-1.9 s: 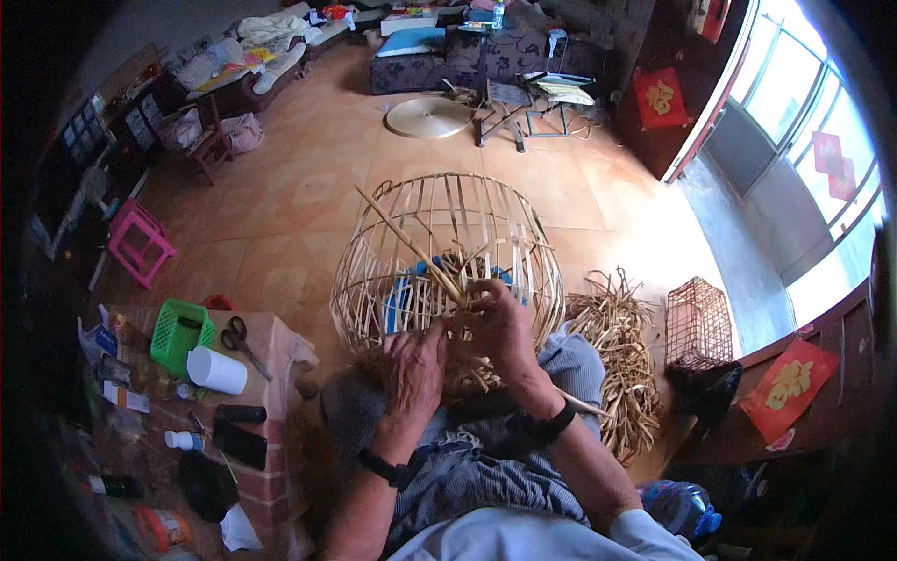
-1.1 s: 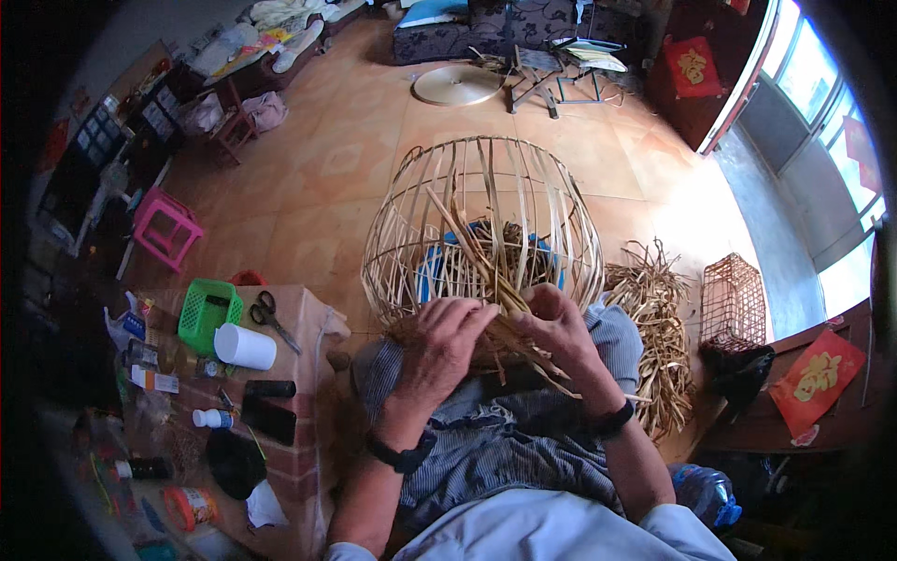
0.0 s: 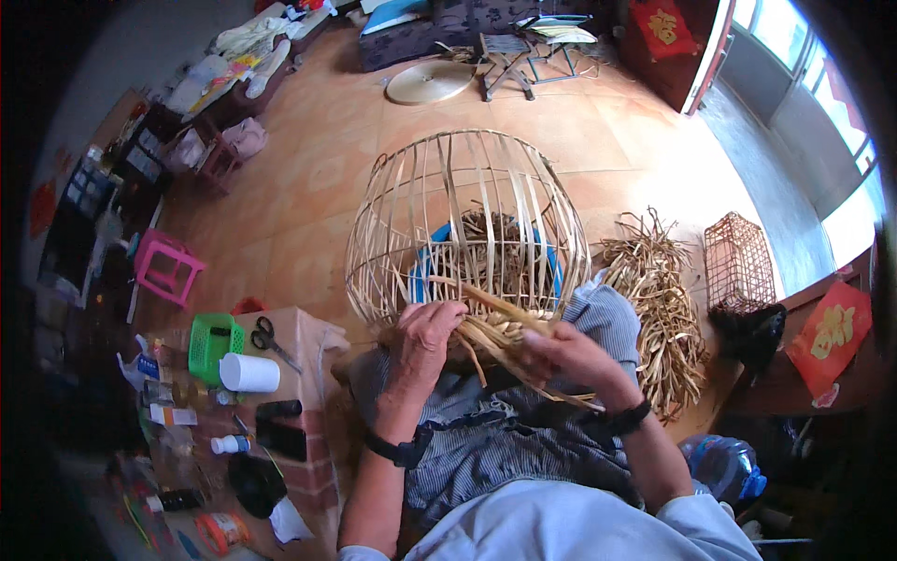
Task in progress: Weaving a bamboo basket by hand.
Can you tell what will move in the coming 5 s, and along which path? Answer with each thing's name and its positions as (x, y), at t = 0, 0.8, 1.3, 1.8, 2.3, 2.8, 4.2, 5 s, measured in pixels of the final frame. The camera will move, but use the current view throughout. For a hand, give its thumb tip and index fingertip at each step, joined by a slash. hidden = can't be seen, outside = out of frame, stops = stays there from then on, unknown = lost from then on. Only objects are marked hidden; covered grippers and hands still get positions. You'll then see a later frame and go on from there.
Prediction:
bunch of dried weaving strands: (502, 330) (493, 352) (527, 266) (533, 229) (479, 218) (437, 257) (494, 262) (556, 328)
left hand: (457, 318)/(462, 309) (458, 332)/(470, 307) (474, 318)/(469, 304) (464, 317)/(463, 295) (472, 322)/(467, 283) (476, 307)/(474, 295) (471, 321)/(479, 297) (471, 314)/(474, 294)
right hand: (525, 336)/(525, 355) (477, 353)/(467, 367) (551, 274)/(530, 287) (488, 263)/(490, 267) (471, 263)/(472, 255) (480, 270)/(484, 264) (535, 275)/(537, 275) (597, 327)/(575, 327)

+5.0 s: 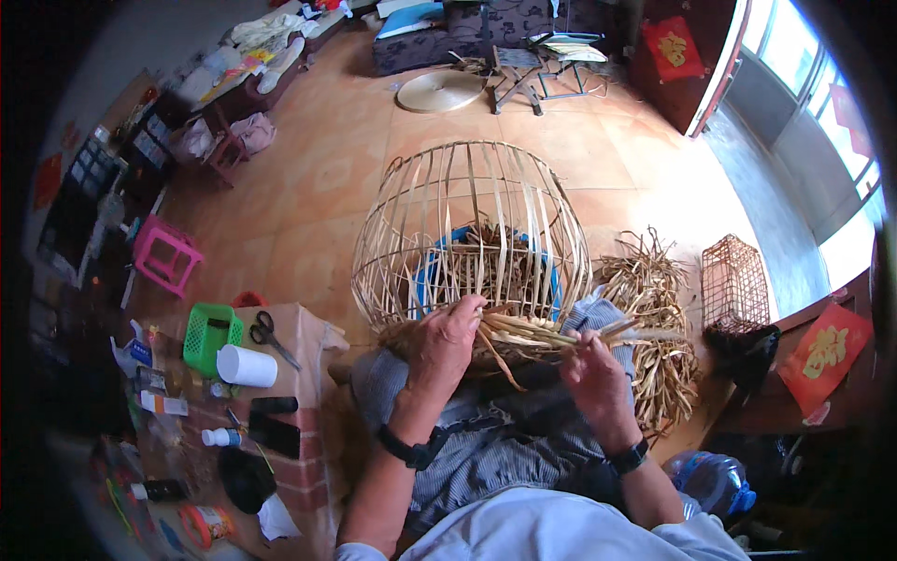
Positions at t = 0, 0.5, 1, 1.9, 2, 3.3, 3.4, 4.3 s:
bunch of dried weaving strands: (558, 337) (556, 331) (547, 336) (539, 328) (538, 328) (525, 276) (526, 269) (475, 282)
left hand: (476, 320)/(480, 300) (475, 321)/(480, 299) (470, 315)/(482, 302) (429, 322)/(447, 300) (422, 322)/(439, 300) (486, 322)/(483, 298) (489, 323)/(487, 285) (497, 314)/(493, 306)
right hand: (597, 337)/(576, 337) (501, 322)/(512, 309) (521, 325)/(530, 318) (509, 355)/(515, 348) (509, 356)/(515, 350) (522, 261)/(518, 273) (525, 252)/(518, 260) (498, 285)/(496, 277)

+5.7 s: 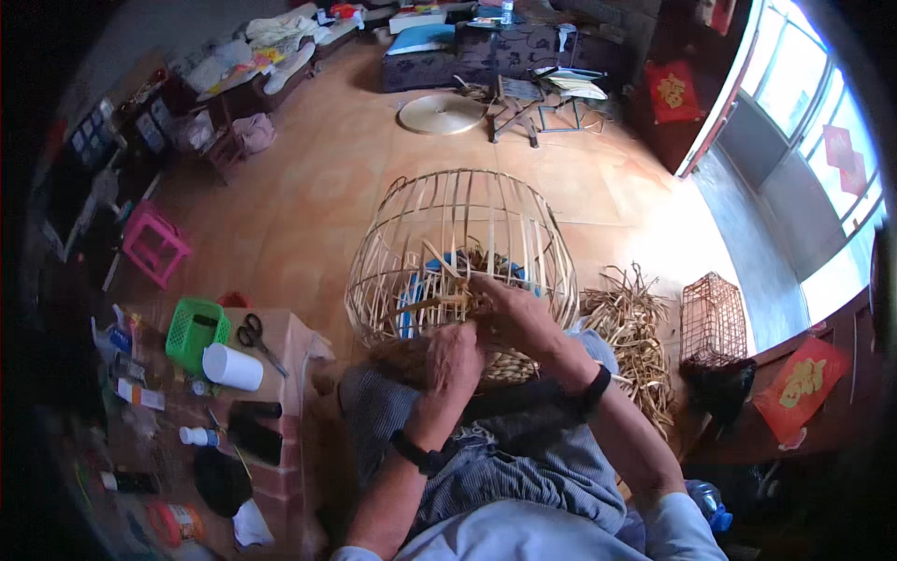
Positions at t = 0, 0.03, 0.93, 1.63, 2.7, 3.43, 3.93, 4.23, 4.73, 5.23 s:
partly woven bamboo basket: (461, 273) (462, 274) (474, 274) (474, 272) (470, 278) (479, 275) (473, 276) (461, 277) (470, 276) (477, 274)
bunch of dried weaving strands: (457, 288) (459, 286) (469, 291) (498, 342) (511, 364) (506, 367) (511, 361) (516, 373) (504, 310) (523, 305)
left hand: (477, 337)/(473, 335) (479, 337)/(473, 334) (480, 336)/(473, 327) (481, 343)/(474, 320) (464, 344)/(487, 328) (468, 340)/(482, 325) (475, 363)/(488, 335) (479, 356)/(488, 337) (478, 347)/(474, 334) (472, 343)/(475, 331)
right hand: (480, 323)/(472, 281) (479, 323)/(471, 281) (498, 321)/(497, 308) (522, 376)/(530, 367) (534, 363)/(545, 345) (509, 371)/(522, 360) (502, 378)/(515, 372) (544, 390)/(537, 414) (517, 373)/(520, 360) (481, 347)/(490, 334)

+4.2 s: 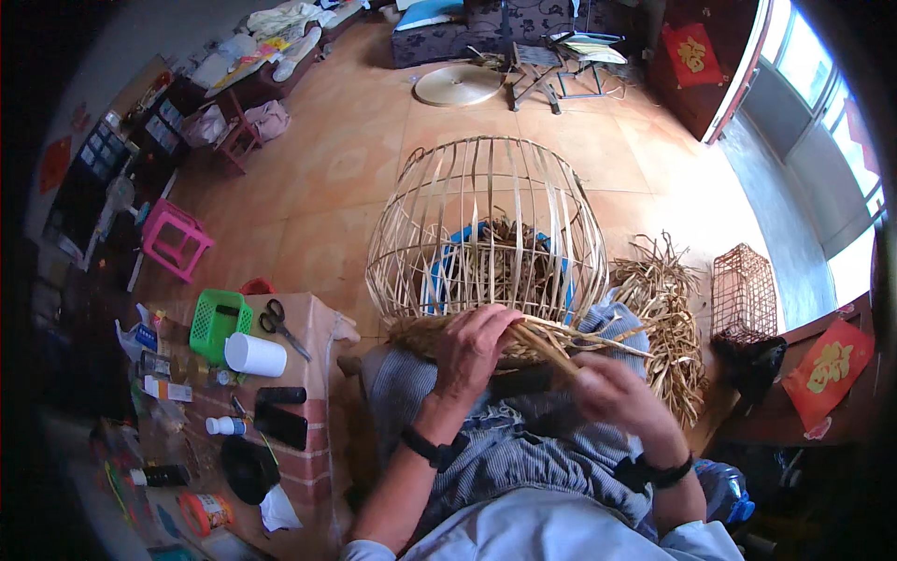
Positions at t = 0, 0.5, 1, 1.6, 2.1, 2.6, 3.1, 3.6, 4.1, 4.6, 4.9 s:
partly woven bamboo basket: (486, 250) (497, 248) (504, 245) (505, 246) (501, 249) (495, 249) (490, 251) (486, 250) (492, 246) (504, 250) (502, 250)
bunch of dried weaving strands: (547, 351) (533, 283) (554, 277) (585, 322) (588, 321) (582, 301) (574, 308) (574, 312) (578, 325) (553, 359) (539, 365)
left hand: (508, 333)/(516, 312) (507, 323)/(502, 309) (501, 318)/(503, 306) (513, 303)/(505, 287) (510, 304)/(509, 294) (510, 311)/(510, 298) (519, 305)/(515, 299) (508, 309)/(517, 297) (501, 302)/(509, 285) (494, 318)/(505, 287) (498, 316)/(512, 288)
right hand: (575, 369)/(567, 395) (548, 349)/(550, 335) (510, 323)/(519, 309) (525, 328)/(528, 317) (525, 319)/(532, 313) (526, 305)/(529, 299) (529, 306)/(523, 300) (528, 313)/(527, 306) (538, 322)/(539, 306) (525, 328)/(521, 310) (524, 330)/(523, 311)

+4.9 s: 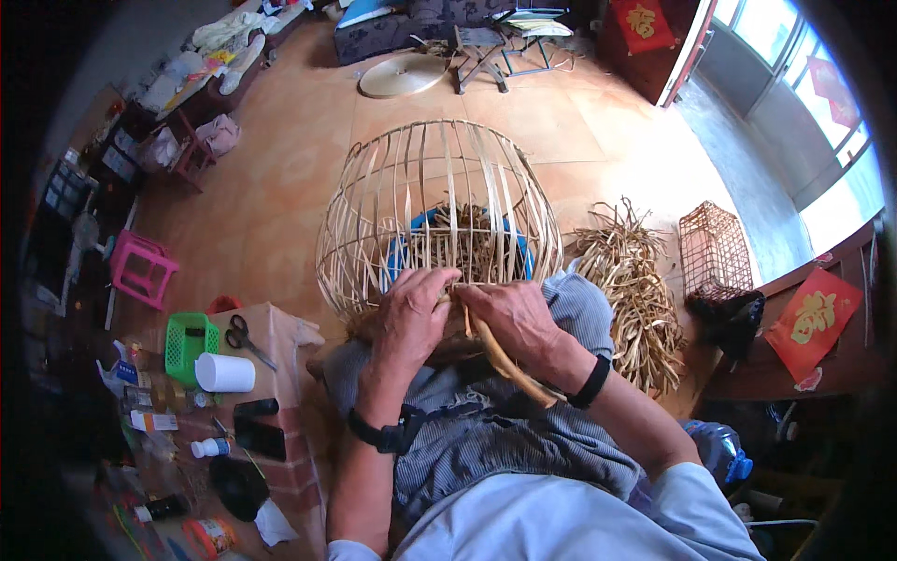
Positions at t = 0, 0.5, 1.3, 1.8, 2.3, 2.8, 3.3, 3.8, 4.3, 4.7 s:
bunch of dried weaving strands: (493, 348) (438, 309) (454, 319) (461, 308) (469, 271) (464, 269) (448, 282) (456, 287) (483, 300) (488, 302)
left hand: (443, 303)/(453, 273) (458, 306)/(449, 285) (460, 298)/(457, 286) (457, 297)/(452, 290) (454, 286)/(459, 279) (454, 292)/(471, 275) (452, 294)/(454, 265) (442, 260)/(445, 268) (461, 298)/(462, 285) (454, 295)/(459, 286)
right hand: (473, 314)/(470, 294) (465, 308)/(463, 291) (481, 298)/(481, 297) (479, 301)/(477, 290) (475, 304)/(484, 296) (475, 307)/(483, 289) (473, 307)/(491, 300) (497, 307)/(506, 302) (518, 310)/(522, 304) (508, 318)/(515, 310)

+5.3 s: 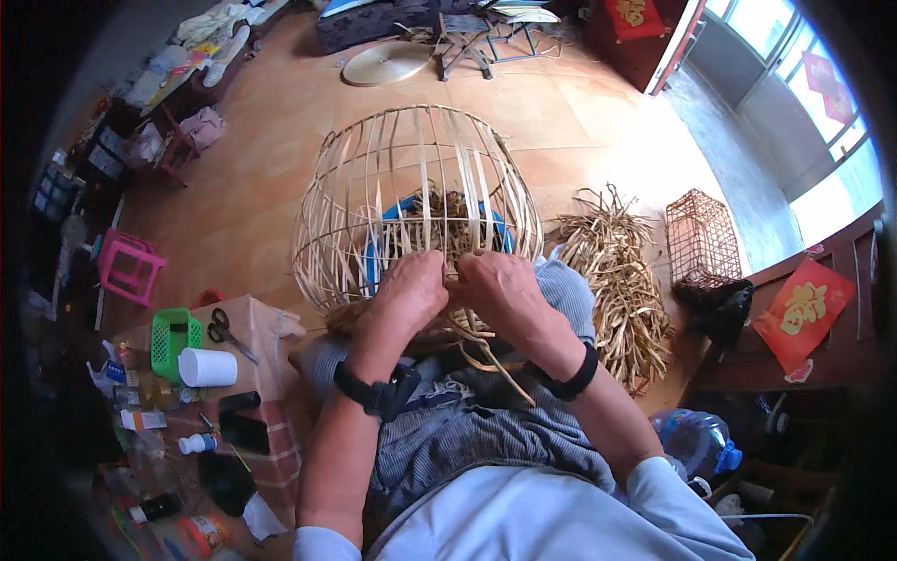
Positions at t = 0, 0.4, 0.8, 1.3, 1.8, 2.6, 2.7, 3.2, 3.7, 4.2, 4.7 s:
bunch of dried weaving strands: (453, 278) (459, 283) (484, 275) (513, 277) (486, 255) (495, 245) (496, 242) (442, 254) (494, 254) (495, 266) (507, 268)
left hand: (428, 279)/(433, 273) (439, 280)/(433, 270) (454, 280)/(439, 276) (465, 267)/(437, 281) (414, 255)/(397, 271) (550, 395)/(543, 367) (550, 388)/(549, 365) (546, 366)/(550, 363) (484, 334)/(496, 334) (339, 256)/(370, 266) (399, 297)/(396, 282)
right hand: (462, 288)/(475, 285) (475, 290)/(492, 284) (512, 273)/(513, 274) (542, 253)/(530, 262) (525, 223)/(506, 233) (485, 230)/(480, 234) (458, 241)/(463, 242) (433, 268)/(449, 237) (485, 246)/(488, 248) (521, 261)/(512, 271) (533, 268)/(524, 292)

